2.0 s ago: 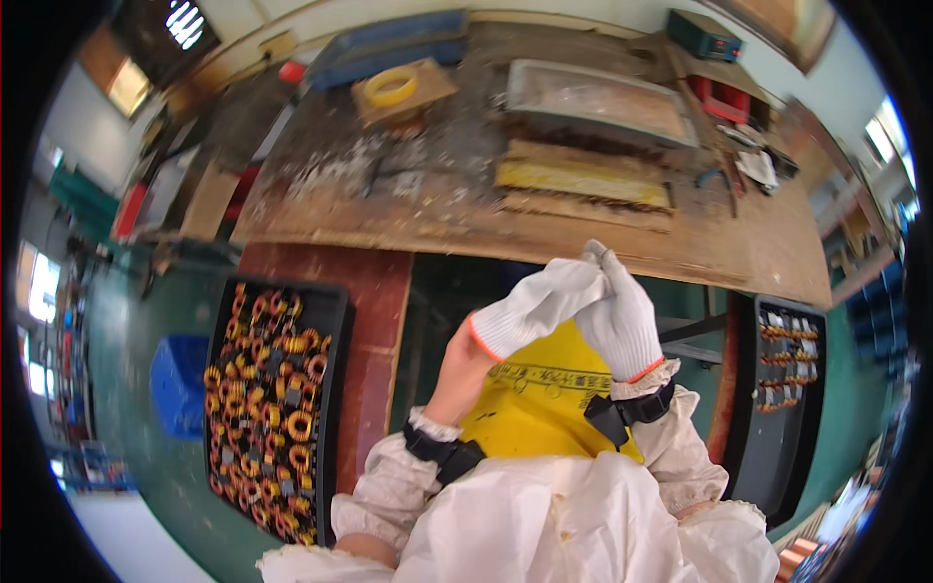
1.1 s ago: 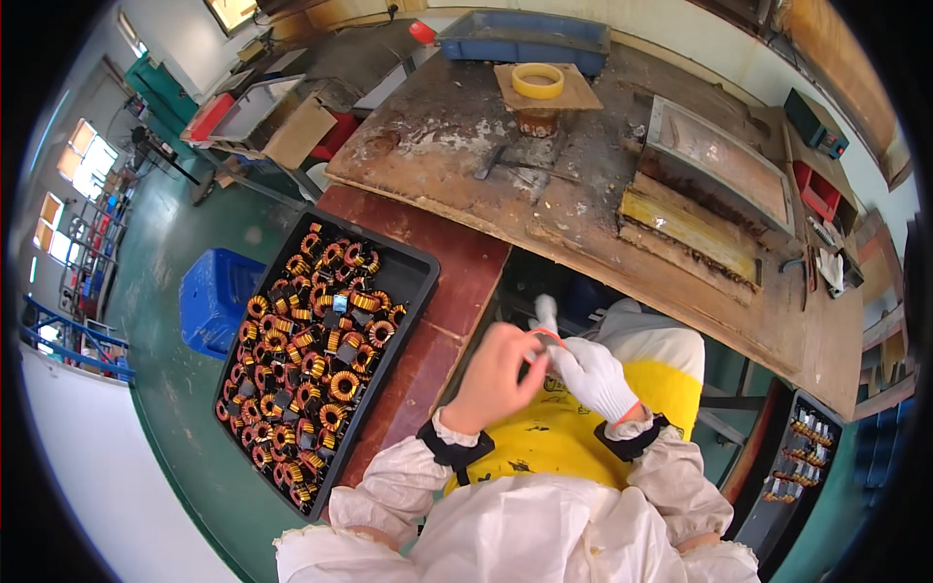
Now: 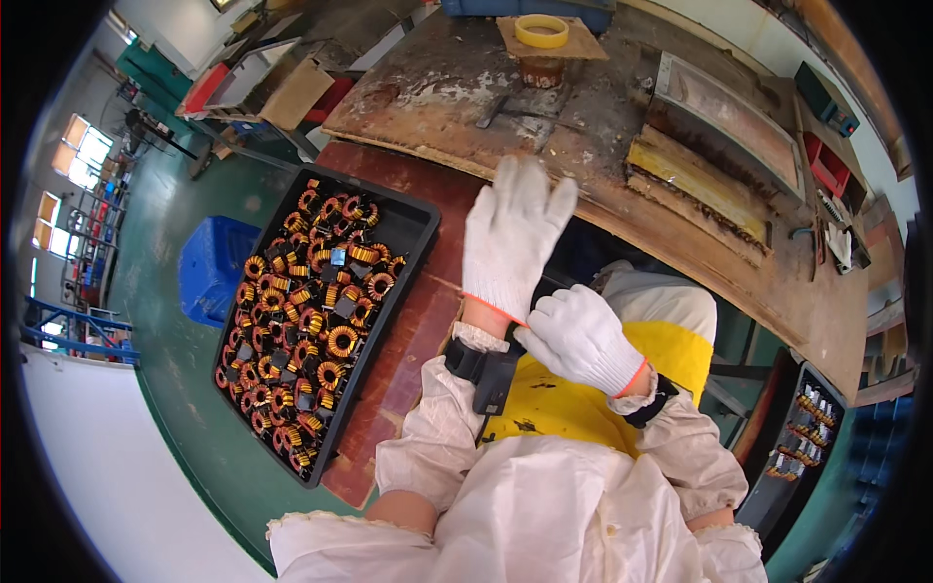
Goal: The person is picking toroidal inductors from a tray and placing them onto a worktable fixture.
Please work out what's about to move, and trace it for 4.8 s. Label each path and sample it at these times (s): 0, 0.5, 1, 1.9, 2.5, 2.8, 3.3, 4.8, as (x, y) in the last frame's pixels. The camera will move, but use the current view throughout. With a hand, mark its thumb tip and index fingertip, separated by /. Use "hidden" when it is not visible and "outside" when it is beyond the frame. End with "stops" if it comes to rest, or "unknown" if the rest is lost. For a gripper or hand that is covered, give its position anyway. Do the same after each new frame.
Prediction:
copper-wound yellow toroidal inductor: hidden hidden hidden (366, 223) (601, 142) (702, 196) (741, 235) (733, 214)
left hand: (478, 191)/(519, 162) (470, 201)/(462, 158) (306, 254)/(303, 223) (376, 233)/(358, 220) (616, 152)/(625, 141) (705, 201)/(713, 185) (739, 236)/(765, 225) (728, 204)/(749, 207)
right hand: (525, 335)/(550, 334) (631, 300)/(620, 311) (696, 322)/(678, 340) (779, 333)/(763, 335) (773, 375)/(762, 372) (804, 408)/(794, 401) stops

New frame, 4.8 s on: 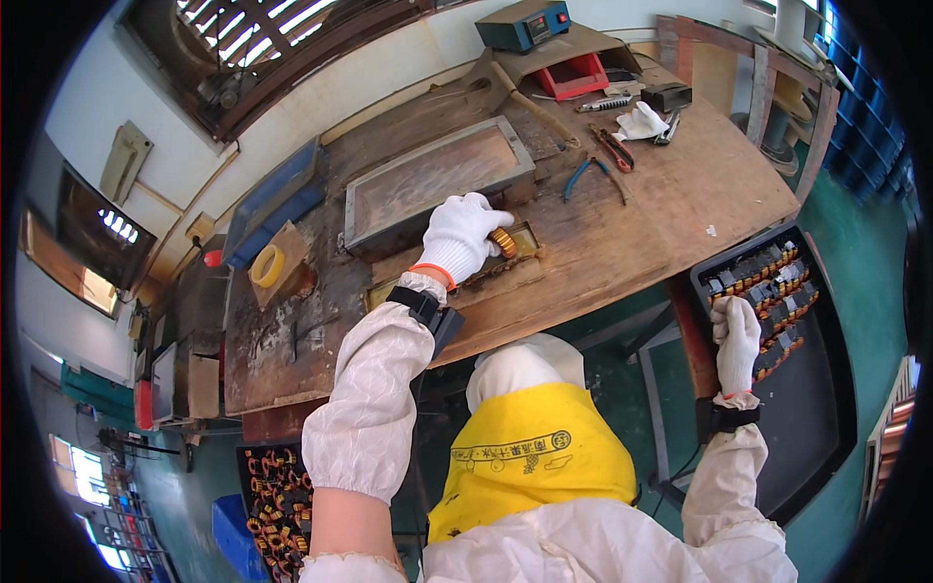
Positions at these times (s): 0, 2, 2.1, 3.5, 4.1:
left hand: (485, 243)/(505, 223) (526, 155)/(570, 120) (526, 155)/(576, 122) (502, 191)/(505, 158) (395, 174)/(387, 153)
right hand: (734, 300)/(718, 302) (473, 410)/(476, 372) (474, 406)/(475, 371) (489, 351)/(470, 358) (456, 404)/(428, 368)

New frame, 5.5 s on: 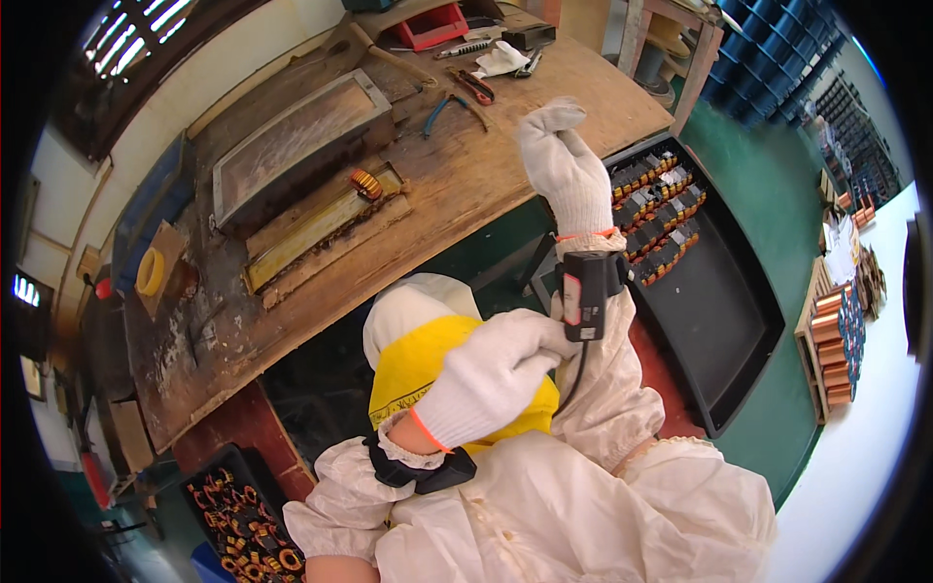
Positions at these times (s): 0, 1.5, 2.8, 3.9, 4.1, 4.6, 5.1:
left hand: (540, 357)/(558, 345) (531, 310)/(528, 311) (482, 349)/(483, 336) (552, 322)/(544, 321) (550, 334)/(539, 314) (554, 330)/(538, 308) (548, 319)/(540, 303)
right hand: (564, 115)/(570, 102) (523, 111)/(498, 111) (611, 146)/(582, 133) (558, 132)/(526, 122) (569, 133)/(532, 125) (568, 141)/(536, 136) (563, 141)/(529, 137)

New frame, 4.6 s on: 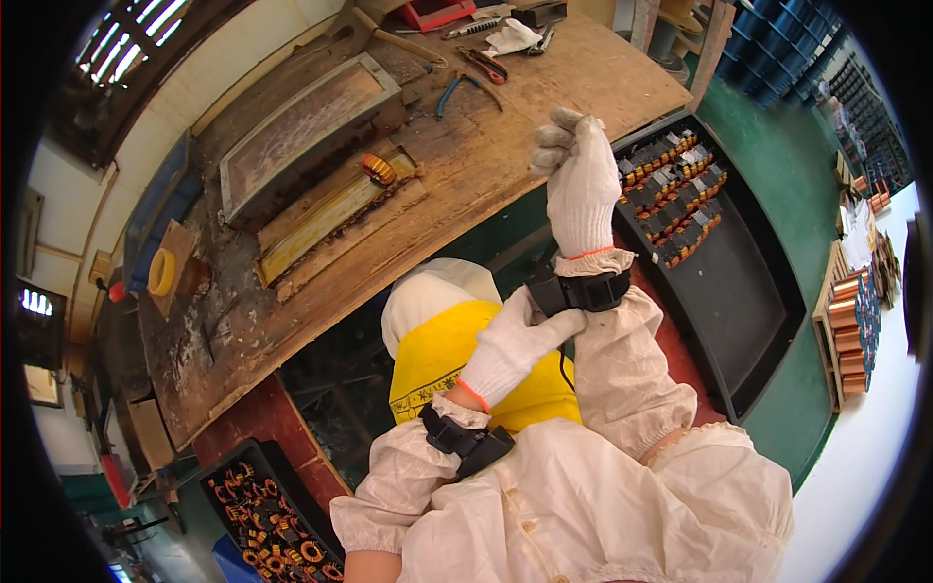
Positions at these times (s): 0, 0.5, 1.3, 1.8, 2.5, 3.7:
left hand: (579, 316)/(562, 292) (573, 304)/(564, 287) (261, 366)/(263, 358) (257, 468)/(251, 467) (239, 469)/(220, 476) (326, 207)/(328, 186)
right hand: (590, 119)/(556, 115) (586, 119)/(550, 115) (665, 176)/(647, 171) (662, 178)/(647, 171) (665, 175)/(651, 169) (643, 186)/(628, 186)

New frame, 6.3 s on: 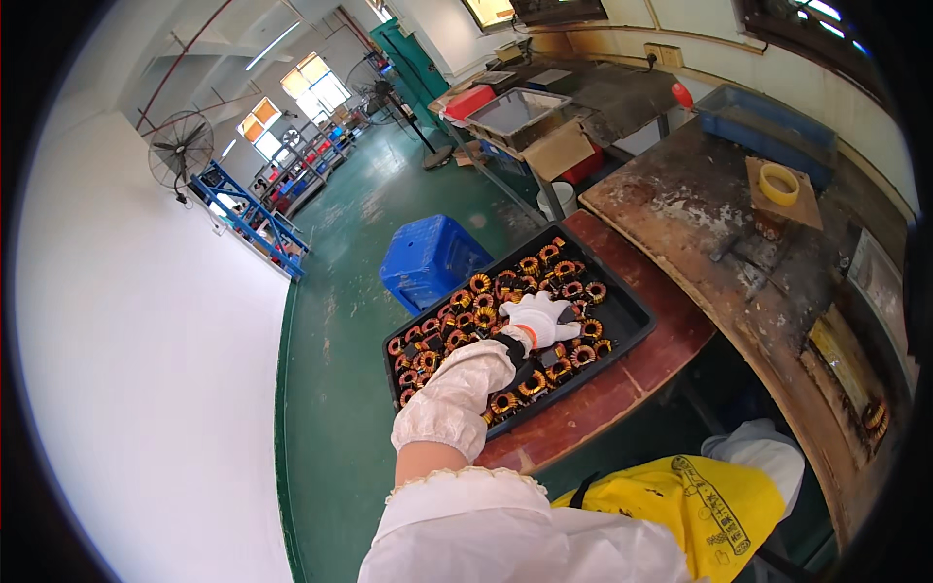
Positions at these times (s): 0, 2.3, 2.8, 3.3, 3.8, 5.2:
left hand: (578, 330)/(563, 310) (554, 317)/(547, 315) (557, 314)/(553, 313) (513, 292)/(507, 290) (495, 270)/(492, 267) (526, 305)/(522, 296)

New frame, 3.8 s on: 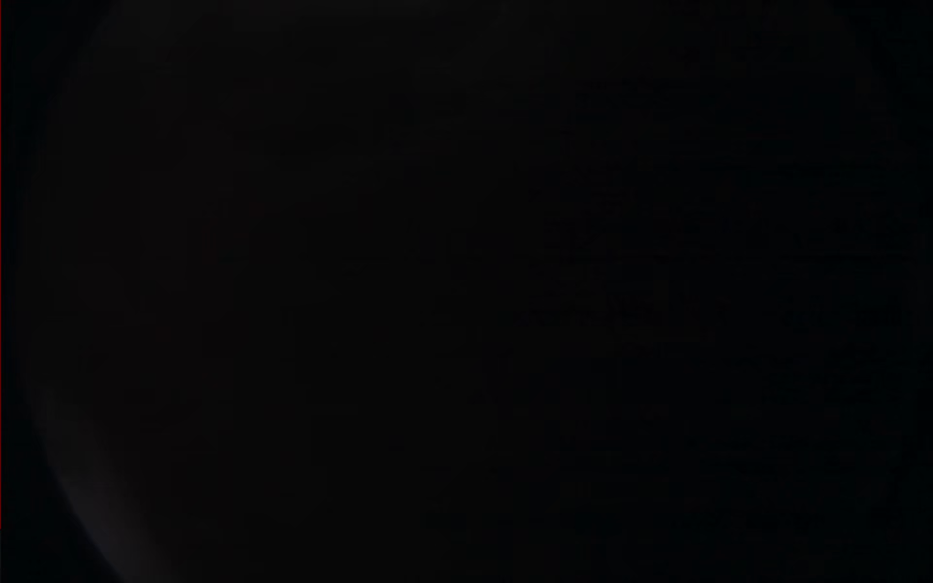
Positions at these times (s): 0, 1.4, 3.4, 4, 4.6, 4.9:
left hand: outside (425, 577)/(419, 580) (327, 341)/(306, 312) (426, 543)/(412, 544) (406, 537)/(402, 549) (401, 554)/(397, 550)
right hand: (464, 550)/(460, 539) (430, 539)/(427, 527) (595, 137)/(586, 140) (598, 133)/(588, 134) (601, 132)/(590, 134) (603, 127)/(592, 127)

